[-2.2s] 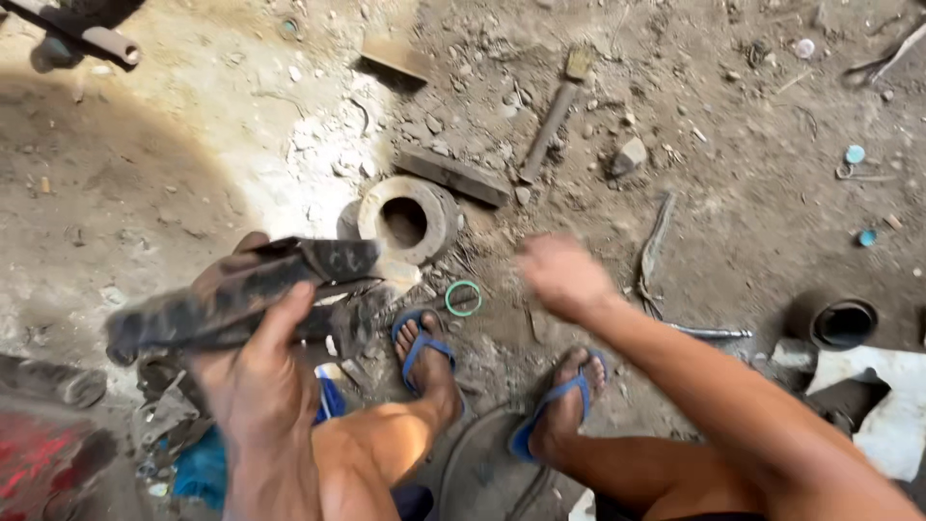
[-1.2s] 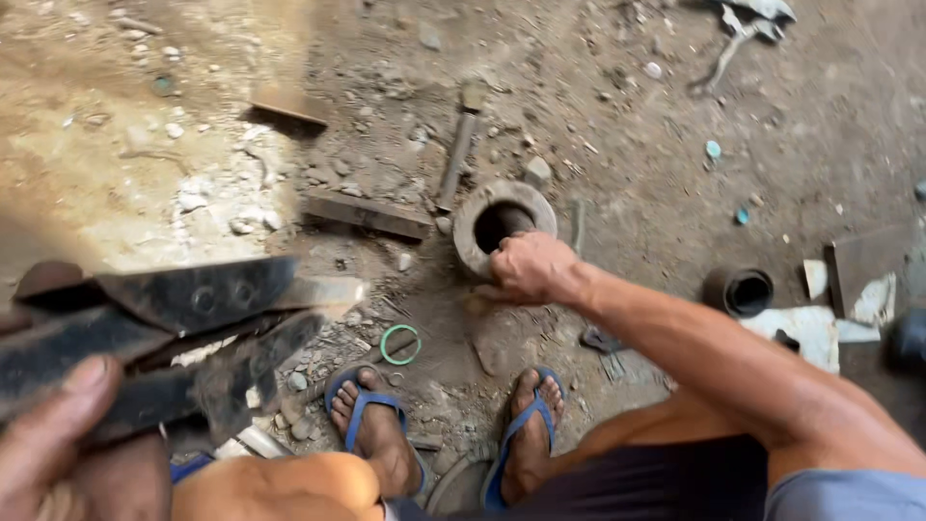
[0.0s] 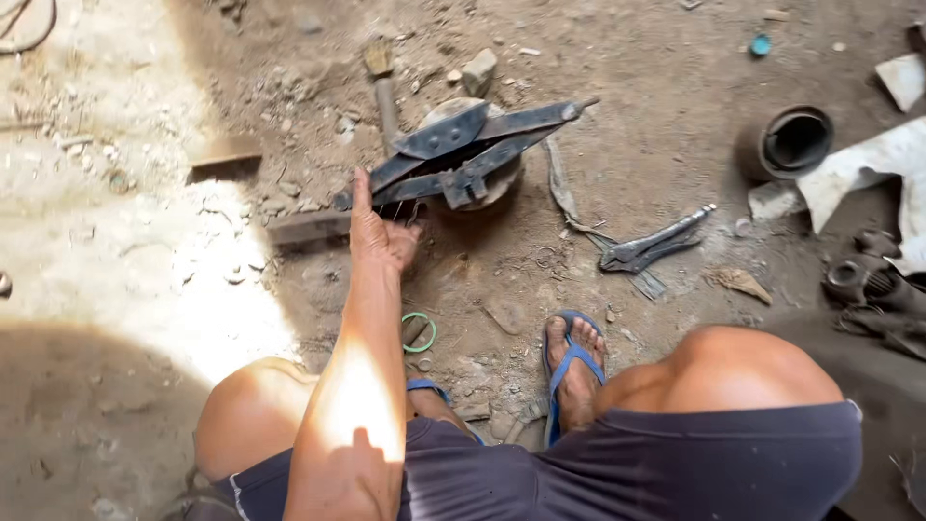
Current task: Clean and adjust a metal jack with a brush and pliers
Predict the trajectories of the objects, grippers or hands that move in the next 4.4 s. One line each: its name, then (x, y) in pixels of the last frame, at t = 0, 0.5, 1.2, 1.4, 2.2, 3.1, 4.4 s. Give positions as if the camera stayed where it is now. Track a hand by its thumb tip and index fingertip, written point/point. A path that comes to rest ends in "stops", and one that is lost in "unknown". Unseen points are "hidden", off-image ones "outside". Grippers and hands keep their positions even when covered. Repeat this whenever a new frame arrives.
dark metal scissor jack: (460, 156) (467, 154) (466, 144) (467, 161) (466, 167) (469, 186) (463, 180)
yellow wire brush: hidden hidden (463, 105) (463, 133) (519, 236) (496, 56) (450, 92)
left hand: (360, 175)/(386, 190) (437, 223)/(406, 233) (460, 241)/(503, 257) (458, 240)/(497, 262) (457, 246)/(477, 277) (463, 267)/(487, 285) (462, 264)/(490, 287)

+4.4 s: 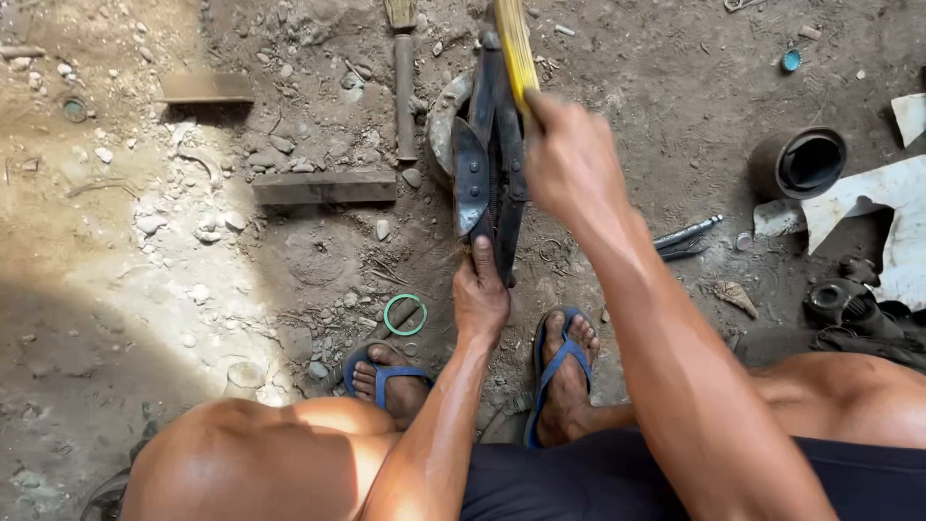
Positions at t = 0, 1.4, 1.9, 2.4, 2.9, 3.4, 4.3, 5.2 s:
dark metal scissor jack: (491, 162) (488, 172) (482, 176) (502, 154) (491, 177) (488, 164) (487, 151) (475, 186)
yellow wire brush: (517, 58) (509, 137) (491, 144) (472, 156) (514, 181) (526, 134) (513, 107) (518, 28)
left hand: (482, 252)/(503, 279) (476, 250)/(498, 285) (475, 248)/(495, 284) (456, 259)/(496, 286) (464, 264)/(475, 272) (506, 244)/(499, 270) (516, 236)/(506, 263) (512, 279)/(472, 292)
right hand: (530, 137)/(514, 127) (535, 193)/(516, 173) (516, 217)/(502, 196) (489, 229)/(481, 204) (530, 257)/(523, 221) (539, 206)/(531, 185) (527, 192)/(517, 171) (539, 107)/(531, 71)

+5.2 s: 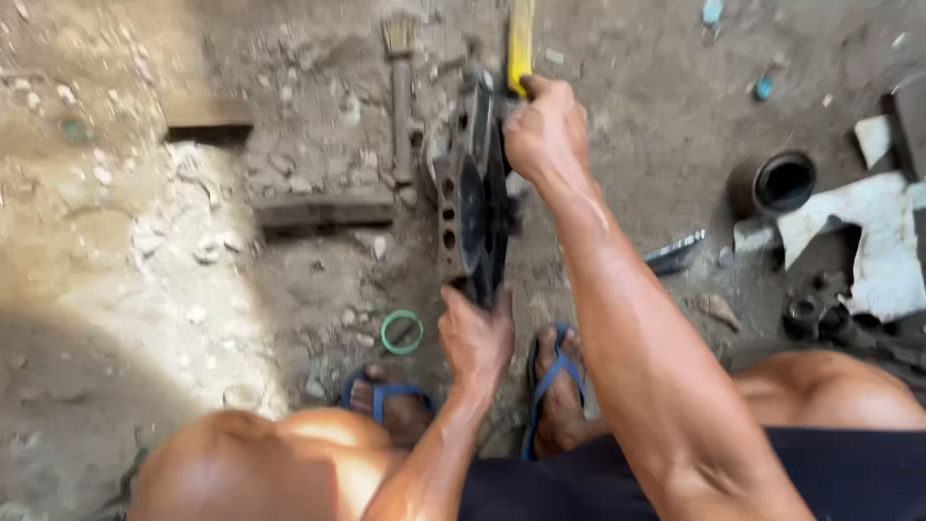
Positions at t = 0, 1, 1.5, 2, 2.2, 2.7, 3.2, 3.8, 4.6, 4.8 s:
dark metal scissor jack: (475, 195) (463, 180) (466, 180) (447, 163) (448, 170) (463, 183) (476, 192) (478, 201) (473, 192) (471, 196)
yellow wire brush: (519, 46) (491, 64) (493, 65) (717, 43) (634, 158) (535, 134) (615, 121) (597, 143) (564, 131) (569, 100)
left hand: (511, 285)/(472, 298) (504, 282)/(471, 297) (504, 280)/(468, 290) (415, 277)/(380, 262) (396, 283)/(365, 240) (449, 301)/(427, 218) (425, 304)/(431, 215) (429, 308)/(432, 224) stops
right hand: (540, 122)/(531, 86) (496, 155)/(485, 128) (504, 158)/(494, 137) (701, 86)/(717, 112) (653, 213)/(652, 187) (580, 209)/(549, 172) (631, 189)/(628, 176) (610, 178)/(616, 210) (587, 162)/(586, 203) (592, 149)/(585, 190)

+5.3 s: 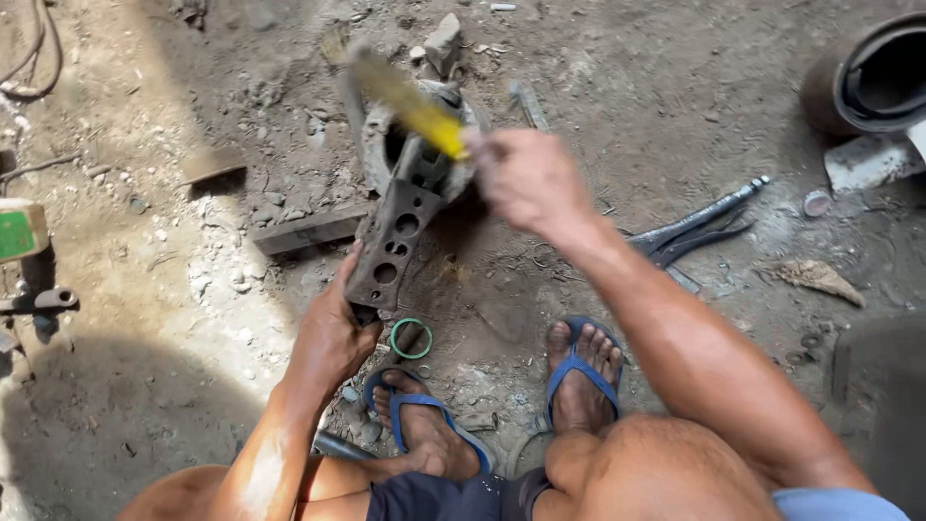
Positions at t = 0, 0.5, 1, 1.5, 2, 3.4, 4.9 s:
yellow wire brush: (415, 110) (398, 144) (397, 285) (387, 317) (409, 281) (418, 163) (467, 132)
left hand: (365, 338)/(360, 256) (368, 338)/(357, 253) (446, 330)/(402, 320) (376, 288)/(433, 328) (393, 292)/(424, 327) (376, 292)/(414, 323) (385, 291)/(423, 323)
right hand: (482, 159)/(487, 191) (473, 186)/(480, 223) (440, 273)/(489, 274) (428, 300)/(484, 294) (437, 270)/(491, 271) (456, 168)/(511, 199) (487, 143)/(526, 166)

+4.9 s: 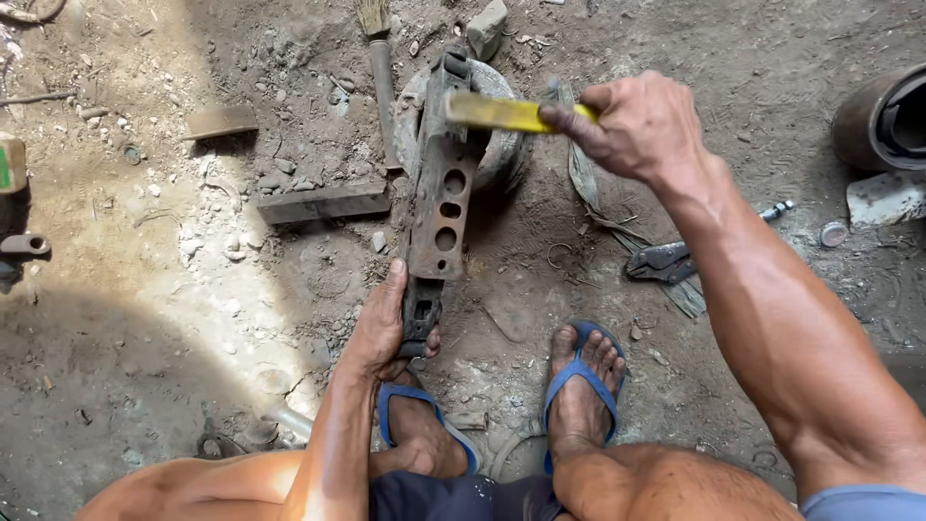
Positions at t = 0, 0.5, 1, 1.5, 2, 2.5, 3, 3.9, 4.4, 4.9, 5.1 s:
dark metal scissor jack: (440, 203) (439, 209) (443, 205) (446, 177) (429, 197) (444, 184) (419, 142) (421, 131) (426, 142) (431, 136) (433, 138)
yellow wire brush: (514, 114) (517, 117) (538, 127) (473, 203) (413, 292) (624, 192) (549, 200) (475, 22) (468, 22) (479, 16) (509, 35)
left hand: (403, 270)/(436, 309) (400, 273)/(438, 310) (402, 269)/(437, 318) (415, 279)/(438, 314) (406, 280)/(440, 316) (436, 267)/(444, 287) (455, 244)/(393, 223) (451, 247)/(398, 228) (456, 245)/(415, 231) (461, 247)/(408, 221) (461, 248)/(407, 226)
right hand: (535, 127)/(567, 158) (552, 125)/(597, 166) (571, 148)/(605, 200) (515, 221)/(552, 254) (506, 265)/(555, 279) (634, 259)/(638, 259) (581, 293)/(565, 250) (501, 109)/(479, 85) (490, 84)/(475, 53) (501, 88)/(483, 54) (524, 118)/(503, 86)

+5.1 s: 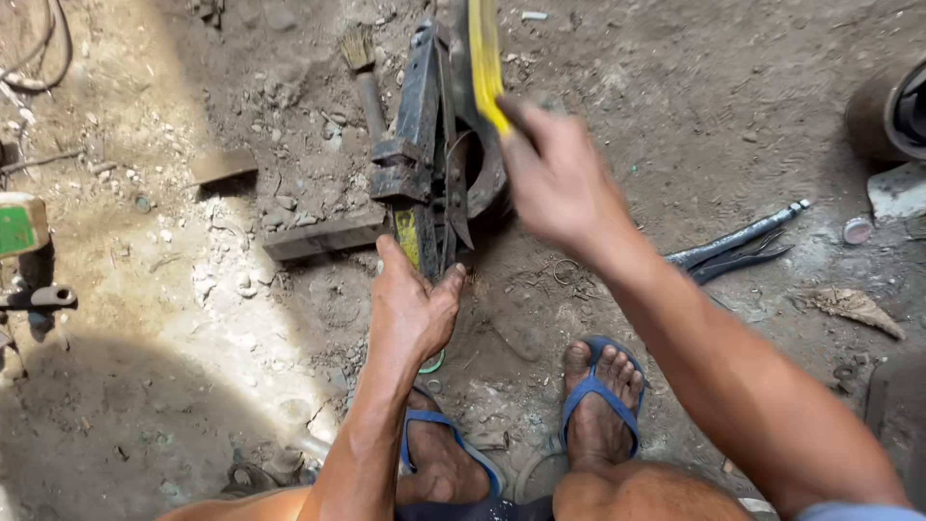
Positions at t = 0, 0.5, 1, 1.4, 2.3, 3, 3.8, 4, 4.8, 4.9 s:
dark metal scissor jack: (422, 171) (420, 171) (416, 175) (419, 173) (393, 170) (380, 180) (384, 192) (380, 198) (382, 192) (382, 189)
yellow wire brush: (485, 69) (513, 49) (505, 54) (499, 6) (635, 147) (653, 147) (558, 57) (606, 19) (556, 61) (584, 142)
left hand: (459, 279)/(404, 259) (456, 278)/(409, 267) (444, 279)/(405, 266) (453, 278)/(405, 277) (324, 283)/(309, 237) (505, 132)/(474, 104) (513, 157)/(488, 123) (507, 171)/(492, 141) (512, 162)/(483, 122) (499, 154)/(481, 119)
right hand: (507, 152)/(485, 117) (525, 109)/(515, 76) (519, 114)/(511, 80) (514, 48)/(501, 19) (647, 240)/(638, 195) (675, 239)/(674, 191) (608, 116)/(585, 115) (627, 74)/(615, 45) (594, 151)/(576, 133) (624, 237)/(610, 195)

